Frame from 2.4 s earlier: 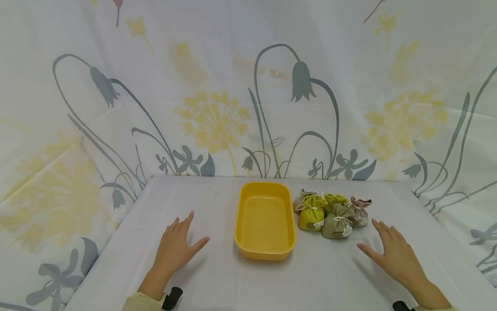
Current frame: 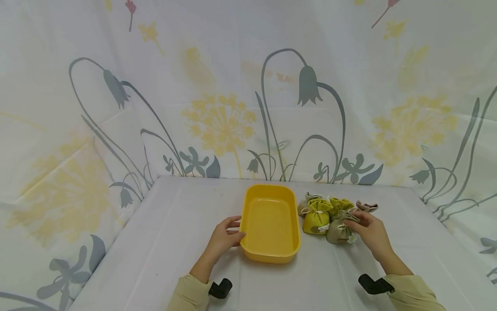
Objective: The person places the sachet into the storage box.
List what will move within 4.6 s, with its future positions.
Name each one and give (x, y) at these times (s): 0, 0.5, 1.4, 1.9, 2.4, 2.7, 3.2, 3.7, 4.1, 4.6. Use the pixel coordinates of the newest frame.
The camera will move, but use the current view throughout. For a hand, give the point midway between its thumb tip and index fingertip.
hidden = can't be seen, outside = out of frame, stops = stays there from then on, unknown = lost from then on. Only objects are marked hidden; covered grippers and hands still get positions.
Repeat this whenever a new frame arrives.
gray-green drawstring sachet: (342, 230) (341, 229) (335, 223) (318, 215) (301, 211) (289, 209) (274, 204) (263, 199) stops
right hand: (347, 215) (350, 213) (345, 206) (328, 199) (309, 194) (297, 193) (280, 188) (268, 183) (264, 184) (263, 185)

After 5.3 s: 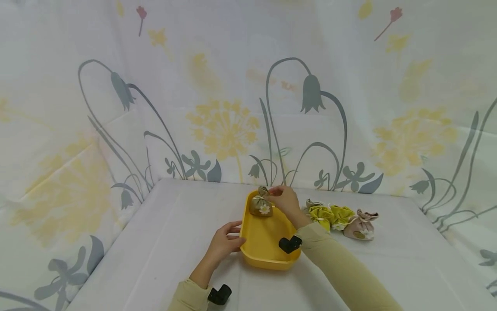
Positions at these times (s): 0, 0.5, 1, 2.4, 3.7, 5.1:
right hand: (269, 195) (273, 203) (284, 212) (351, 229) (377, 216) (371, 218)

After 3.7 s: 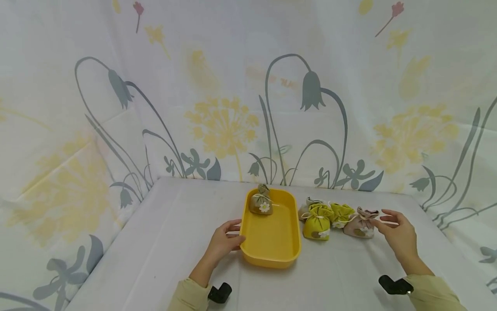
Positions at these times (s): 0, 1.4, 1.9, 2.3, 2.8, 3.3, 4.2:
pink drawstring sachet: (360, 225) (359, 231) (361, 236) (357, 238) (341, 235) (319, 229) (282, 218)
right hand: (377, 214) (371, 216) (374, 221) (371, 222) (355, 218) (332, 213) (289, 203)

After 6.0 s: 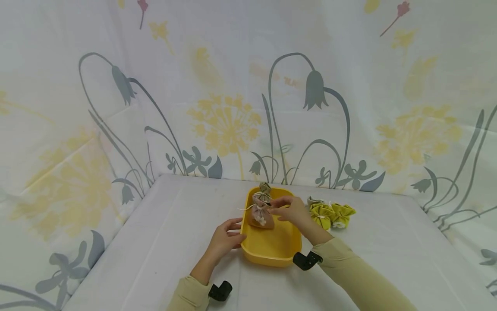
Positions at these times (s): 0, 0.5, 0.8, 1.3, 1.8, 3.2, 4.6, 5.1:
yellow-green drawstring sachet: (342, 216) (342, 216) (342, 216) (342, 216) (342, 216) (342, 216) (339, 218) (343, 229)
right hand: (273, 207) (285, 220) (292, 228) (311, 235) (332, 235) (352, 212) (343, 210) (348, 212)

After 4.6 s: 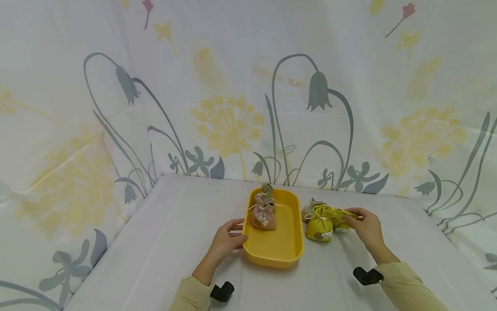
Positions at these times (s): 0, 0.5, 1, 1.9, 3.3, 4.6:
yellow-green drawstring sachet: (342, 220) (346, 230) (348, 238) (333, 233) (270, 223) (260, 233)
right hand: (345, 211) (351, 214) (357, 221) (342, 215) (276, 207) (270, 221)

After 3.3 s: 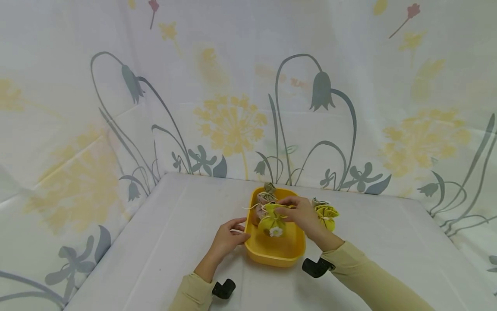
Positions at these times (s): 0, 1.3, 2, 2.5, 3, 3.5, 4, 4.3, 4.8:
yellow-green drawstring sachet: (273, 222) (262, 232) stops
right hand: (278, 206) (272, 220) (293, 225) (308, 229) (324, 224) (336, 217) (333, 212) (328, 213) (328, 214)

